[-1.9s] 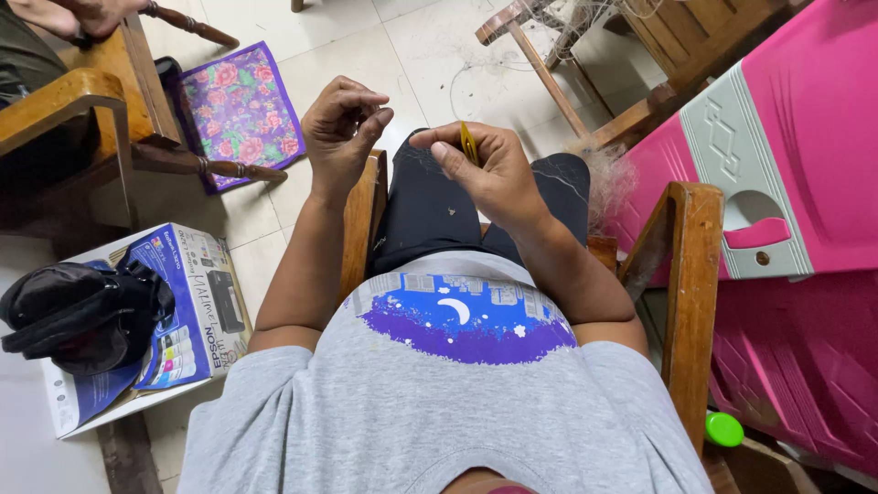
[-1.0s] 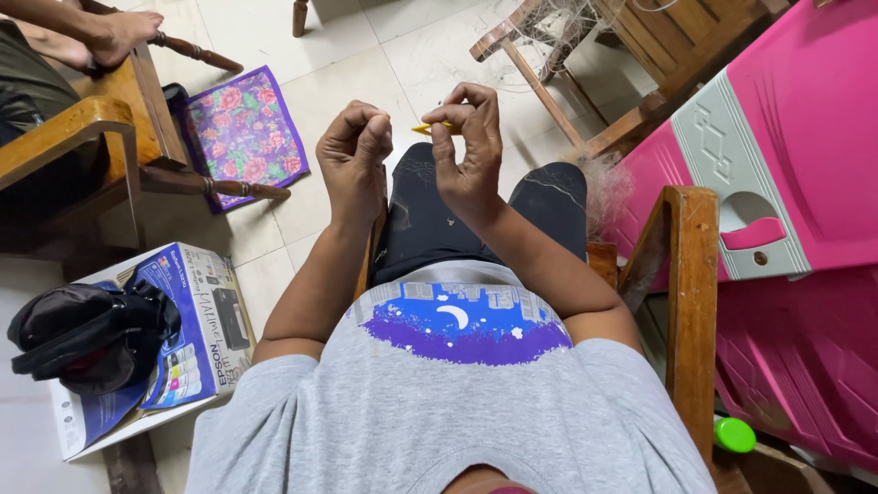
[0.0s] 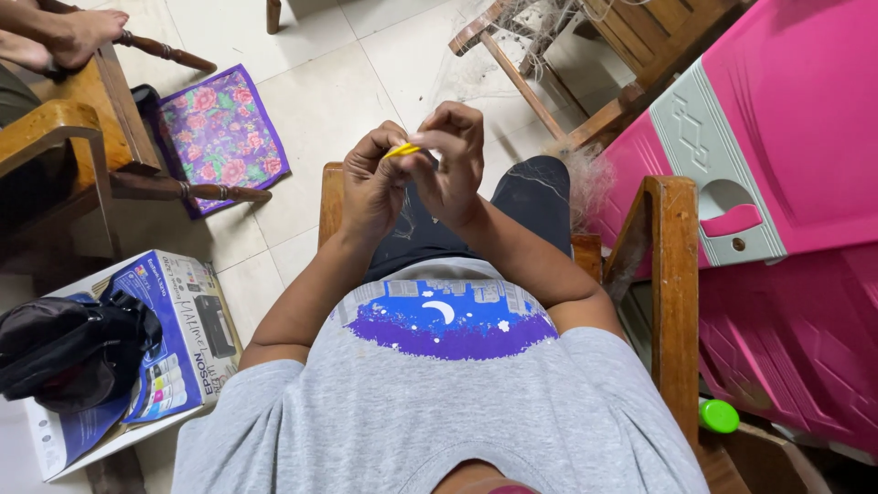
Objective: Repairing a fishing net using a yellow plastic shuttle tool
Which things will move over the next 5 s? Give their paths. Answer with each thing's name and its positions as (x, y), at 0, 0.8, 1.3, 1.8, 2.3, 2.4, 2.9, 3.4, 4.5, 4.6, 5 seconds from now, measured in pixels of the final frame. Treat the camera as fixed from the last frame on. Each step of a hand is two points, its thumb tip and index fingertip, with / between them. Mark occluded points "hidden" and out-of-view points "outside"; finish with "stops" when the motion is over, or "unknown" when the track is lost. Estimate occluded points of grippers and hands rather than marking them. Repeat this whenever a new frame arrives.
yellow plastic netting shuttle: (403, 150) (423, 199) (428, 210) (438, 208) (427, 203) (419, 206) (382, 227) (370, 221) (373, 159) stops
clear nylon fishing net: (398, 148) (382, 144) (387, 157) (387, 160) (381, 172) (374, 173) (368, 170) (358, 159) (350, 164) (355, 163) (357, 165)
left hand: (408, 150)/(405, 149) (376, 126)/(376, 129) (355, 139)/(380, 124) (376, 149)/(374, 153) (366, 156)/(366, 156) (366, 160)/(369, 161) (366, 167)/(361, 189) (356, 145)/(356, 142) (349, 166)/(336, 170) (354, 160)/(337, 169) (349, 151)/(348, 163)
right hand: (407, 156)/(415, 136) (398, 197)/(390, 177) (408, 195)/(397, 191) (414, 191)/(402, 190) (388, 198)/(375, 193) (379, 200)/(366, 193) (389, 227)/(342, 195) (382, 224)/(337, 197) (385, 168)/(375, 150) (387, 162)/(379, 148) (384, 156)/(378, 151)

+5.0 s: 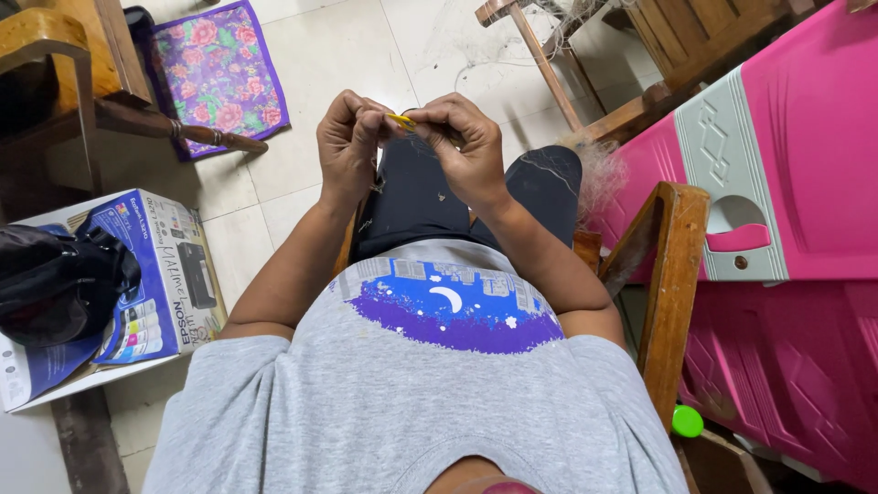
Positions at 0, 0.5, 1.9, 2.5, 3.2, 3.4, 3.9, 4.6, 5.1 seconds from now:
yellow plastic netting shuttle: (403, 122) (405, 125) (482, 166) (541, 134) (434, 113) (419, 119) (474, 179) (457, 177) (470, 198)
clear nylon fishing net: (381, 129) (389, 138) (406, 117) (397, 102) (398, 113) (401, 124) (412, 116) (415, 124) (418, 135)
left hand: (375, 112)/(371, 125) (380, 114)/(409, 130) (405, 114)/(406, 114) (398, 92)/(369, 122) (392, 97)/(391, 128) (399, 98)/(398, 129) (407, 105)/(406, 132) (408, 108)/(401, 136) (402, 107)/(399, 134)
right hand: (412, 124)/(408, 118) (409, 127)/(408, 104) (485, 182)/(503, 186) (542, 136)/(547, 129) (428, 115)/(434, 106) (433, 124)/(449, 118) (500, 198)/(499, 195) (437, 171)/(430, 156) (426, 197)/(419, 195)

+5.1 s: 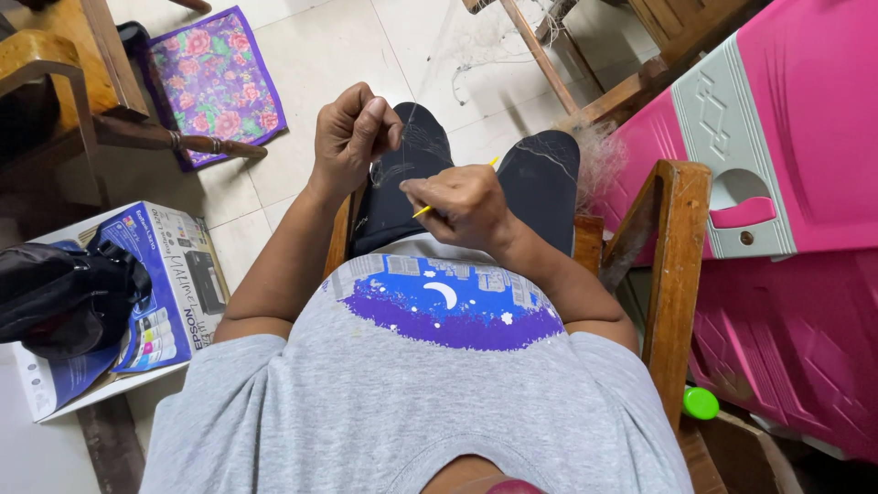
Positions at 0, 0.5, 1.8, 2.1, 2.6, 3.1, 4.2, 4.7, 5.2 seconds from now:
yellow plastic netting shuttle: (456, 189) (588, 160) (664, 71) (588, 100) (433, 77) (373, 107) (435, 26) (481, 47) (521, 51)
clear nylon fishing net: (398, 129) (506, 131) (483, 58) (405, 31) (345, 8) outside (414, 18) (427, 36) (457, 43)
left hand: (379, 101)/(379, 129) (477, 163)/(468, 162) (422, 72)/(426, 96) (399, 45)/(369, 52) (292, 16)/outside (212, 23)/outside (284, 70)/outside (301, 77)/outside (337, 92)/(477, 22)
right hand: (411, 191)/(404, 189) (570, 164)/(569, 110) (701, 73)/(695, 45) (611, 113)/(620, 81) (470, 74)/(452, 51) (399, 113)/(383, 85) (461, 14)/(442, 6) (515, 34)/(478, 26) (548, 49)/(514, 25)

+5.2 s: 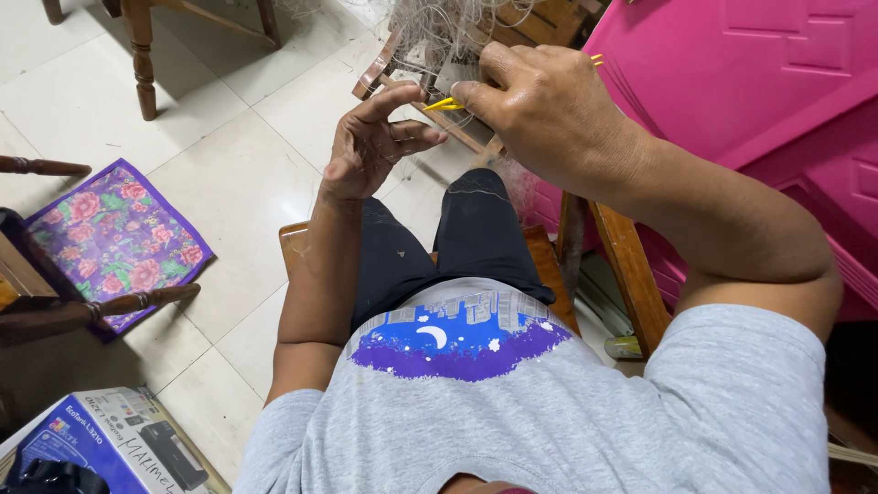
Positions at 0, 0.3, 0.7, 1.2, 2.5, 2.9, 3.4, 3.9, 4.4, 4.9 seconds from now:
yellow plastic netting shuttle: (466, 100) (470, 107) (458, 115) (402, 114) (327, 131) (368, 192) (334, 161) (307, 202) (248, 232) (238, 260)
clear nylon fishing net: (412, 110) (419, 112) (413, 119) (361, 155) (294, 174) (309, 178) (316, 178) (318, 167) (308, 174) (299, 171)
left hand: (328, 176)/(416, 92) (356, 181)/(426, 92) (366, 186)/(438, 99) (336, 189)/(379, 106) (284, 213)/(282, 154) (304, 216)/(297, 157) (317, 223)/(306, 171) (333, 159)/(317, 164) (298, 224)/(296, 148) (289, 221)/(290, 145)
right hand: (486, 93)/(456, 84) (488, 106)/(467, 95) (451, 117)/(454, 106) (373, 108)/(396, 108) (341, 139)/(327, 120) (355, 176)/(342, 156) (346, 164)/(338, 150) (301, 243)/(283, 236) (221, 276)/(212, 276) (208, 317)/(198, 311)

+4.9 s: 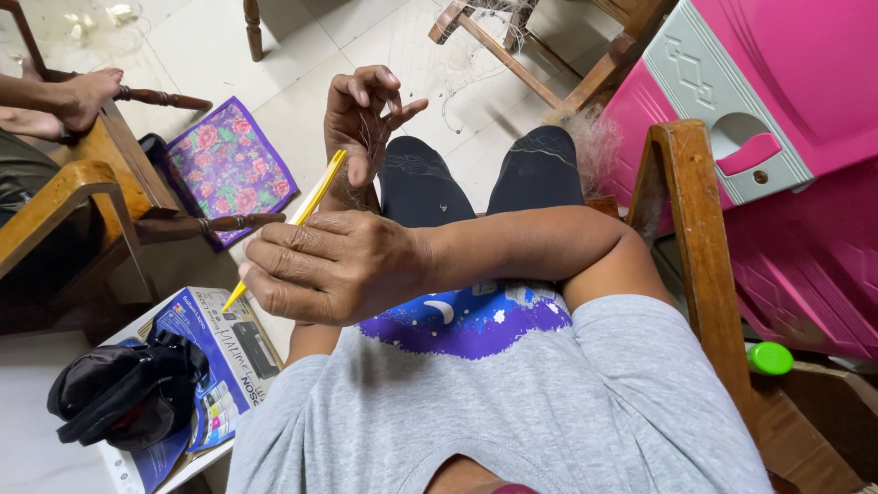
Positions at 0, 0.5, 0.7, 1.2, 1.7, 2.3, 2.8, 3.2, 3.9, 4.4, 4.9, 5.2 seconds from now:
yellow plastic netting shuttle: (289, 226) (314, 40) (383, 24) (348, 49) (392, 30) (420, 74) (414, 84) (444, 136) (430, 98) (481, 81) (485, 91) (461, 101)
clear nylon fishing net: (370, 129) (361, 136) (361, 137) (361, 139) (356, 138) (372, 132) (372, 130) (369, 148) (395, 149) (394, 147) (389, 155) (392, 158)
left hand: (356, 182)/(365, 100) (334, 176)/(366, 107) (336, 166)/(366, 107) (340, 166)/(374, 106) (320, 159)/(386, 119) (313, 156)/(391, 128) (312, 163)/(381, 136) (332, 178)/(401, 127) (391, 197)/(393, 112) (385, 190)/(395, 59) (377, 213)/(379, 64) (377, 215)/(381, 61)
right hand: (256, 280)/(249, 272) (329, 53)/(323, 46) outside (364, 61)/(362, 41) outside/(389, 1) (378, 86)/(393, 94) (377, 89)/(389, 99) (431, 138)/(426, 135) (406, 107)/(392, 107) (482, 67)/(463, 104) (455, 93)/(445, 89) (438, 101)/(433, 96)

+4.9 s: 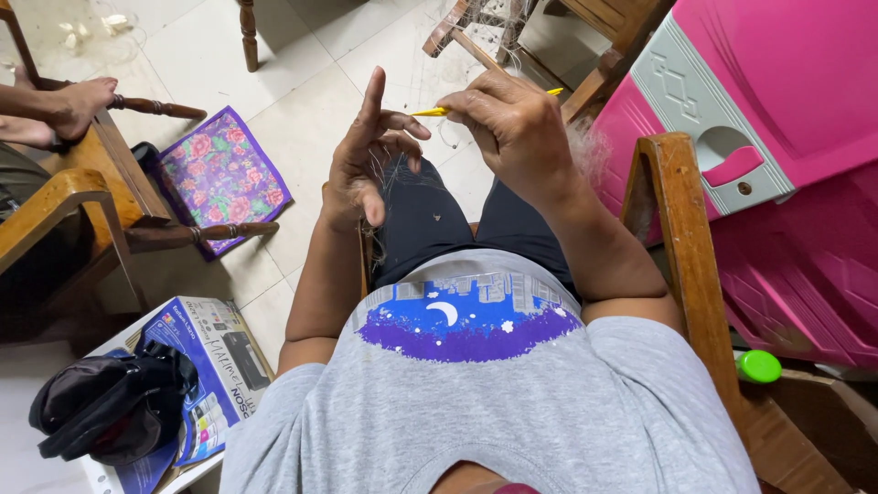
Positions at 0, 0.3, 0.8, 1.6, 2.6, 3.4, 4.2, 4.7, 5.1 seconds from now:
yellow plastic netting shuttle: (480, 104) (458, 114) (420, 155) (472, 195) (454, 213) (442, 178) (403, 169) (406, 175) (427, 122)
clear nylon fishing net: (387, 165) (390, 168) (392, 165) (407, 178) (397, 180) (394, 191) (385, 190) (386, 189) (386, 177)
left hand: (374, 221)/(378, 77) (374, 223)/(379, 74) (379, 227)/(391, 87) (395, 241)/(415, 128) (400, 234)/(388, 173) (403, 244)/(384, 201) (389, 246)/(365, 198) (393, 234)/(378, 174) (380, 224)/(369, 140)
right hand: (452, 106)/(442, 102) (435, 113)/(430, 109) (412, 179)/(409, 173) (445, 192)/(435, 184) (459, 230)/(426, 217) (450, 186)/(435, 166) (420, 164)/(409, 159) (422, 171)/(416, 173) (440, 110)/(443, 98)

